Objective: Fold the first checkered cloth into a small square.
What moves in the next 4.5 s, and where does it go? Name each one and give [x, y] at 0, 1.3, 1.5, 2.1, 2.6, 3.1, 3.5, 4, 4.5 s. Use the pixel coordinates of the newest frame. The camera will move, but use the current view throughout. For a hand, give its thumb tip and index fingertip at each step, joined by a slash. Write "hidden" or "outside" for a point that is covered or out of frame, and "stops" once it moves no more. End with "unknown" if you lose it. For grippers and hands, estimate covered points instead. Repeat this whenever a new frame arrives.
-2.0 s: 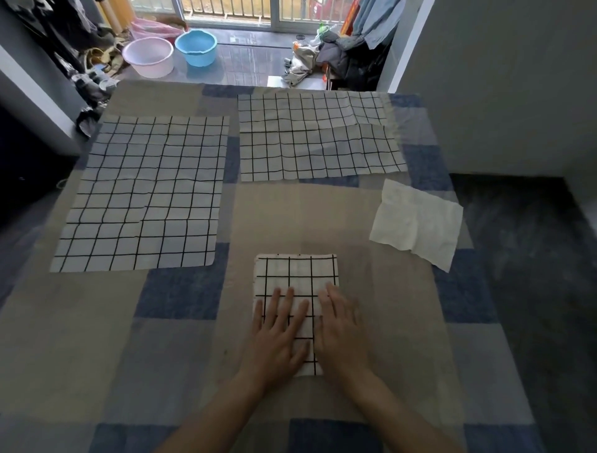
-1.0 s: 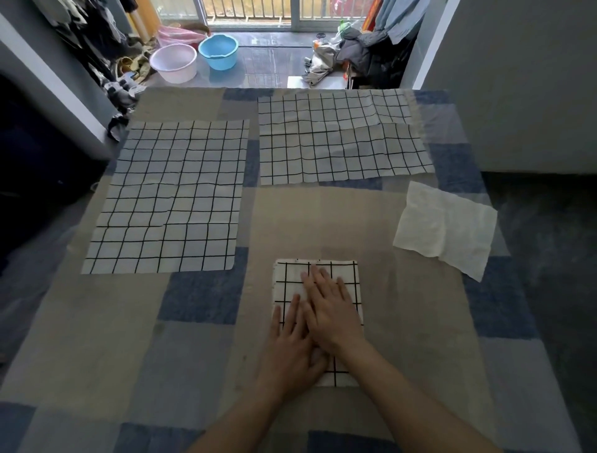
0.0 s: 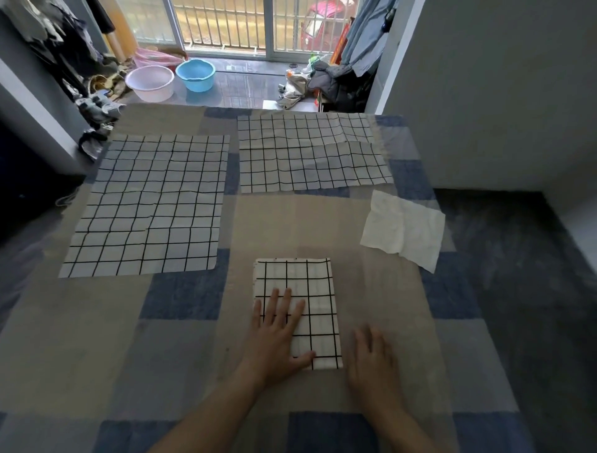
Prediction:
folded white checkered cloth: [297, 312] [332, 312] [325, 310] [324, 295] [308, 327] [309, 326] [317, 328] [290, 320] [175, 331]
left hand: [314, 354]/[300, 301] [297, 313]/[289, 308] [283, 309]/[269, 282] [289, 281]/[295, 261] [282, 366]/[273, 354] [317, 343]/[311, 310] [322, 326]/[313, 289] [286, 317]/[283, 309] [147, 332]/[145, 331]
right hand: [348, 366]/[355, 342] [358, 302]/[342, 298] [366, 307]/[355, 306] [356, 306]/[358, 287] [357, 376]/[345, 359] [333, 338]/[337, 311] [338, 329]/[351, 295] [309, 319]/[313, 283] [189, 338]/[191, 337]

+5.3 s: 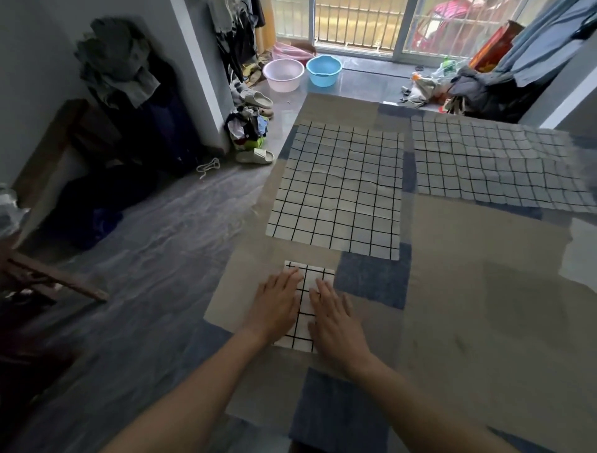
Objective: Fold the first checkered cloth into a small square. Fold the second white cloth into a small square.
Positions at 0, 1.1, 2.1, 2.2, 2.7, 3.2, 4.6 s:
plain white cloth: [582, 255] [582, 255] [582, 267] [579, 266] [590, 293] outside [502, 344]
left hand: [297, 296]/[300, 276] [359, 294]/[358, 263] [590, 324]/[570, 312] outside/[583, 312] outside outside [511, 328]/[502, 299]
right hand: [311, 322]/[314, 288] [443, 338]/[445, 316] outside outside outside outside [592, 346]/[591, 321]

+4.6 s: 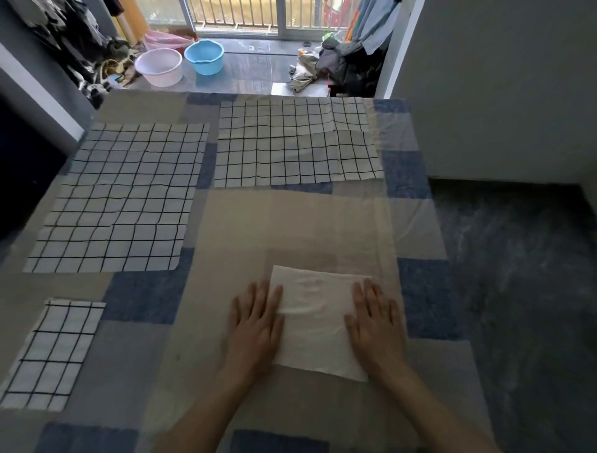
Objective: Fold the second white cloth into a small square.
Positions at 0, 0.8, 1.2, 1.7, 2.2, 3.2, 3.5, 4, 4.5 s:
plain white cloth: [318, 321] [321, 332] [326, 348] [324, 341] [326, 318] [326, 343] [326, 343] [332, 343] [331, 341]
left hand: [279, 316]/[276, 287] [266, 358]/[273, 353] [275, 352]/[278, 348] [277, 316]/[277, 312] [273, 287]/[271, 287] [306, 353]/[311, 317] [304, 355]/[299, 309] [328, 320]/[327, 302] [351, 308]/[351, 307]
right hand: [350, 315]/[359, 288] [356, 373]/[359, 373] [360, 382]/[366, 382] [365, 333]/[367, 329] [377, 302]/[381, 304] [354, 354]/[352, 324] [362, 343]/[372, 300] [357, 322]/[357, 312] [356, 306]/[361, 292]

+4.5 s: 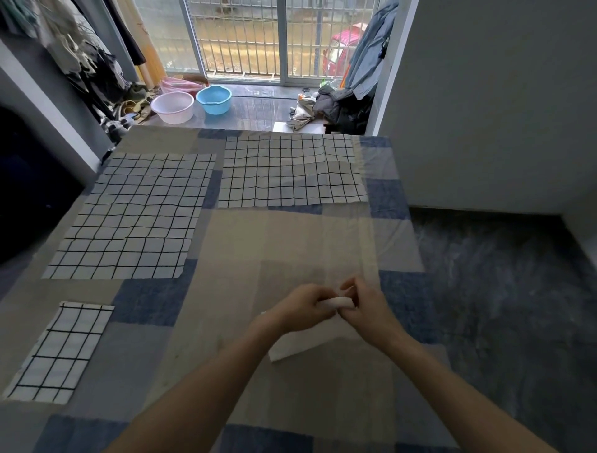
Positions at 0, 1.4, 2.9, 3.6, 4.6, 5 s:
plain white cloth: [313, 331] [305, 363] [303, 363] [303, 362] stops
left hand: [334, 309]/[334, 309] [291, 357]/[298, 340] [292, 341]/[281, 342] [291, 369]/[283, 382] [283, 399]/[304, 379] [311, 400]/[317, 382]
right hand: [338, 306]/[342, 294] [319, 380]/[311, 356] [297, 317]/[299, 309] [290, 314]/[293, 304] [299, 310]/[296, 306] [324, 354]/[318, 344]

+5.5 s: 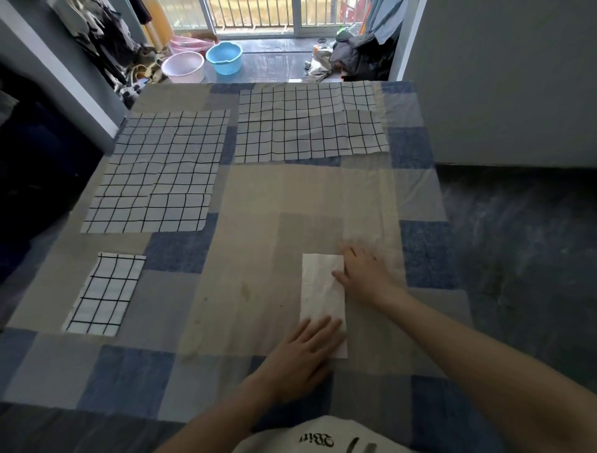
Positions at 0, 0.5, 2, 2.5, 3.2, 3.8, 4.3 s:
plain white cloth: [324, 304] [321, 309] [328, 332] [329, 331] [327, 335] [326, 336] [365, 318]
left hand: [333, 362]/[345, 328] [309, 296]/[284, 262] [328, 342]/[333, 307] [328, 343]/[330, 308] [327, 353]/[325, 308] [322, 331]/[317, 300] [345, 310]/[346, 295]
right hand: [333, 269]/[341, 245] [331, 274]/[332, 273] [344, 308]/[356, 302] [338, 306]/[351, 296] [332, 344]/[334, 309] [340, 323]/[341, 320] [382, 305]/[390, 293]

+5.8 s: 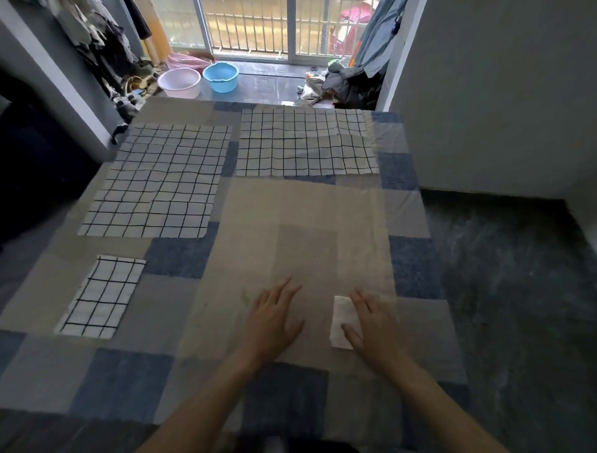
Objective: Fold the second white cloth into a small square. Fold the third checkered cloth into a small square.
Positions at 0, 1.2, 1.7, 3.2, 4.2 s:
left hand: [303, 318]/[298, 286] outside outside [9, 136]/[24, 135] [157, 139]/[168, 145]
right hand: [343, 327]/[352, 294] outside outside [15, 159]/[40, 155] [123, 179]/[141, 183]

